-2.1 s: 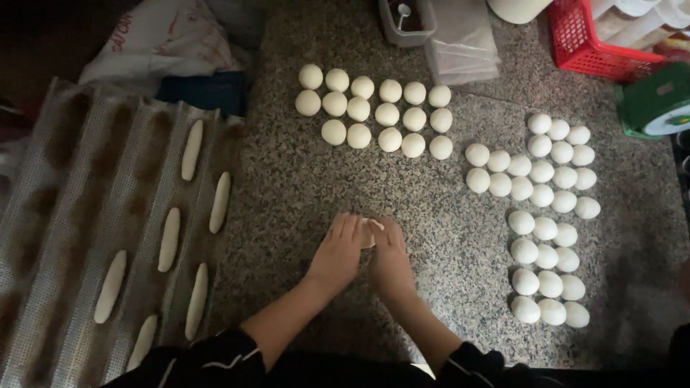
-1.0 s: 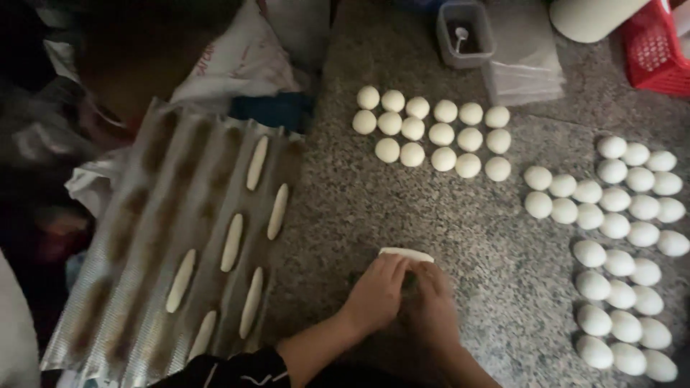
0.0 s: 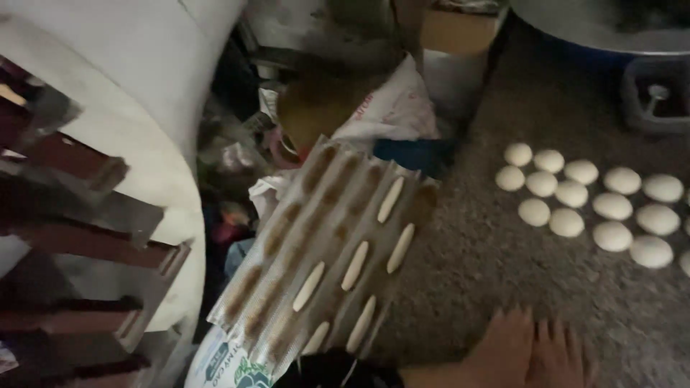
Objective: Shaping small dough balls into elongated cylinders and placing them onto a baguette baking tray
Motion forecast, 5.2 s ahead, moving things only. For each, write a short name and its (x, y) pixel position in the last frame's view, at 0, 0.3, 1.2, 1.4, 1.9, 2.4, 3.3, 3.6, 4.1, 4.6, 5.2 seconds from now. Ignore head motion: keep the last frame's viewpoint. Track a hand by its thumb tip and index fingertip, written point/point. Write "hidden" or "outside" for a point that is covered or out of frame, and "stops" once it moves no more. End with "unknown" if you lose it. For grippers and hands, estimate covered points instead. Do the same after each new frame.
white dough piece: hidden hidden (555, 331) (505, 358) (512, 368) (519, 378) (382, 268) (346, 216) stops
white dough piece: (534, 212) (534, 212) (534, 212) (534, 212) (534, 212) (534, 212) (534, 212) (534, 212) (534, 212) (534, 212) (537, 247)
left hand: (555, 355)/(538, 304) (537, 350)/(539, 304) (572, 322)/(562, 271) outside/(550, 352) (560, 350)/(548, 301) outside/(508, 353) (396, 246)/(371, 272) (357, 219)/(346, 231) (343, 236)/(334, 228) (403, 209)/(403, 211) (544, 260)/(538, 247)

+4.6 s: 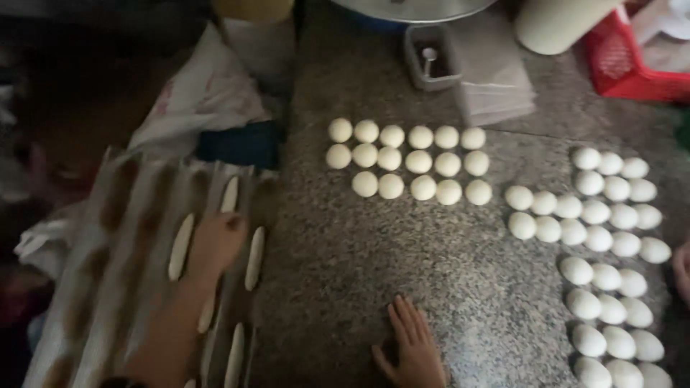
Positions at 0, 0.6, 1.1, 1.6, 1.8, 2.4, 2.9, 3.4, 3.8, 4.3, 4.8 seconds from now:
white dough piece: (364, 184) (377, 220) (371, 338) (413, 337) (405, 317) (411, 325) (425, 368) (443, 335) (420, 282) (405, 304) (396, 286)
left hand: (242, 219)/(244, 218) (385, 229)/(379, 218) (382, 338)/(372, 321) (416, 316)/(411, 346) (396, 310)/(398, 301) (414, 312)/(409, 308) (412, 333)/(417, 362) (373, 351)/(377, 347) (379, 346)/(380, 343) (399, 288)/(401, 275) (401, 303)/(397, 280)
right hand: (373, 348)/(389, 306) (381, 341)/(387, 310) (381, 314)/(369, 329) (413, 307)/(399, 329) (421, 324)/(400, 311) (428, 294)/(415, 327) (460, 307)/(429, 327) (451, 314)/(456, 342) (423, 328)/(414, 303) (416, 301)/(405, 266) (411, 311)/(407, 278)

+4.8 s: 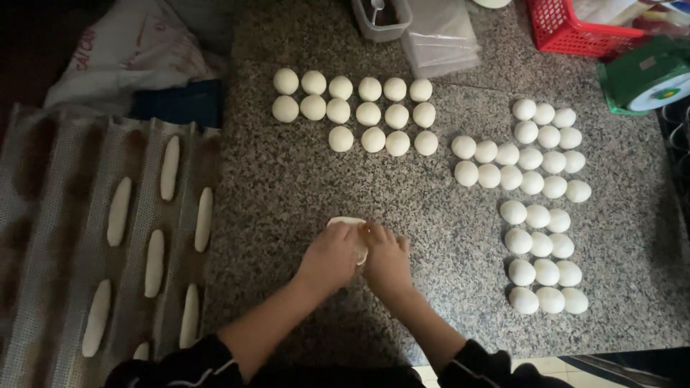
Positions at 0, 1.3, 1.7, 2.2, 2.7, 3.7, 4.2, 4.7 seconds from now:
white dough piece: (349, 235) (344, 245) (345, 244) (343, 248) (351, 252) (342, 265) hidden hidden
left hand: (355, 251)/(351, 230) (341, 263)/(351, 241) (343, 277)/(349, 251) (343, 276)/(349, 253) (337, 265)/(347, 245) (336, 294)/(343, 280) (357, 303)/(341, 253) (357, 238)/(344, 199)
right hand: (366, 259)/(361, 228) (362, 264)/(357, 242) (348, 281)/(351, 251) (345, 283)/(350, 253) (357, 272)/(352, 249) (345, 301)/(343, 276) (330, 300)/(333, 265) (348, 239)/(344, 200)

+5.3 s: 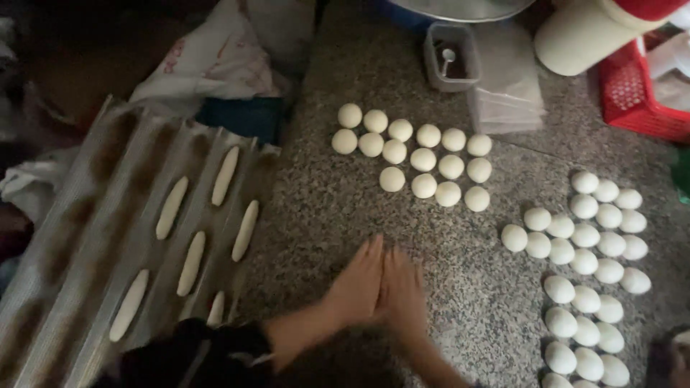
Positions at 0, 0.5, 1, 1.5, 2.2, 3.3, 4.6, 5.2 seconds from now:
white dough piece: hidden (381, 285) (371, 354) (308, 365) (56, 360) (53, 357) hidden hidden
white dough piece: (392, 179) (392, 179) (392, 179) (392, 179) (392, 179) (392, 179) (366, 326) (359, 276)
left hand: (397, 303)/(389, 251) (406, 256)/(396, 208) (365, 364)/(375, 331) (302, 376)/(312, 357) outside/(64, 345) (266, 211)/(268, 216) (365, 339)/(351, 315) (354, 274)/(353, 281)
right hand: (373, 295)/(384, 255) (389, 239)/(408, 211) (396, 345)/(391, 329) (353, 345)/(346, 315) unknown

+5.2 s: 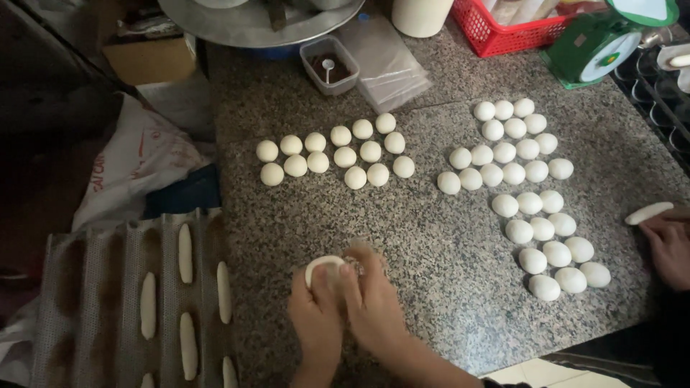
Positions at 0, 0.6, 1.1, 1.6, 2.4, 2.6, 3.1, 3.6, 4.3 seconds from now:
white dough piece: (326, 271) (358, 310) (358, 342) (380, 143) (367, 290) (353, 269) (354, 266) (366, 284) (358, 285)
left hand: (320, 271)/(326, 278) (327, 292)/(330, 303) (355, 355)/(357, 324) (334, 340)/(333, 341) (357, 281)/(351, 262) (370, 297)/(358, 272) (360, 298)/(356, 269) (363, 302)/(356, 272) (363, 317)/(362, 289)
right hand: (344, 267)/(352, 246) (376, 261)/(376, 292) (379, 292)/(341, 333) (388, 201)/(369, 192) (372, 283)/(360, 256) (376, 302)/(365, 279) (374, 289)/(364, 271) (371, 303)/(362, 274) (373, 315)/(363, 291)

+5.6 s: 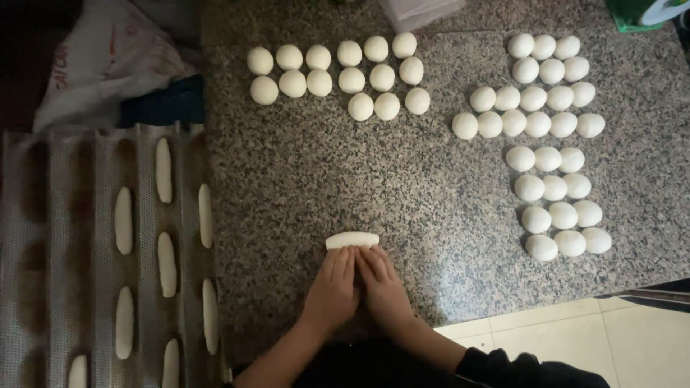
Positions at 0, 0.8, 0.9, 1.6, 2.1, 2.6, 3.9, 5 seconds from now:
white dough piece: (353, 240) hidden hidden (348, 207) (354, 209) (358, 278) (46, 285) (61, 274)
left hand: (357, 279)/(353, 250) (365, 269)/(339, 229) (352, 220)/(329, 188) (361, 188)/(332, 146) (357, 193)/(346, 149) (342, 301)/(341, 253) (80, 292)/(64, 261) (166, 181)/(178, 188)
right hand: (360, 279)/(356, 253) (348, 268)/(344, 232) (342, 218)/(348, 188) (342, 177)/(342, 142) (346, 182)/(348, 149) (384, 294)/(384, 254) (357, 276)/(361, 233) (349, 281)/(357, 237)

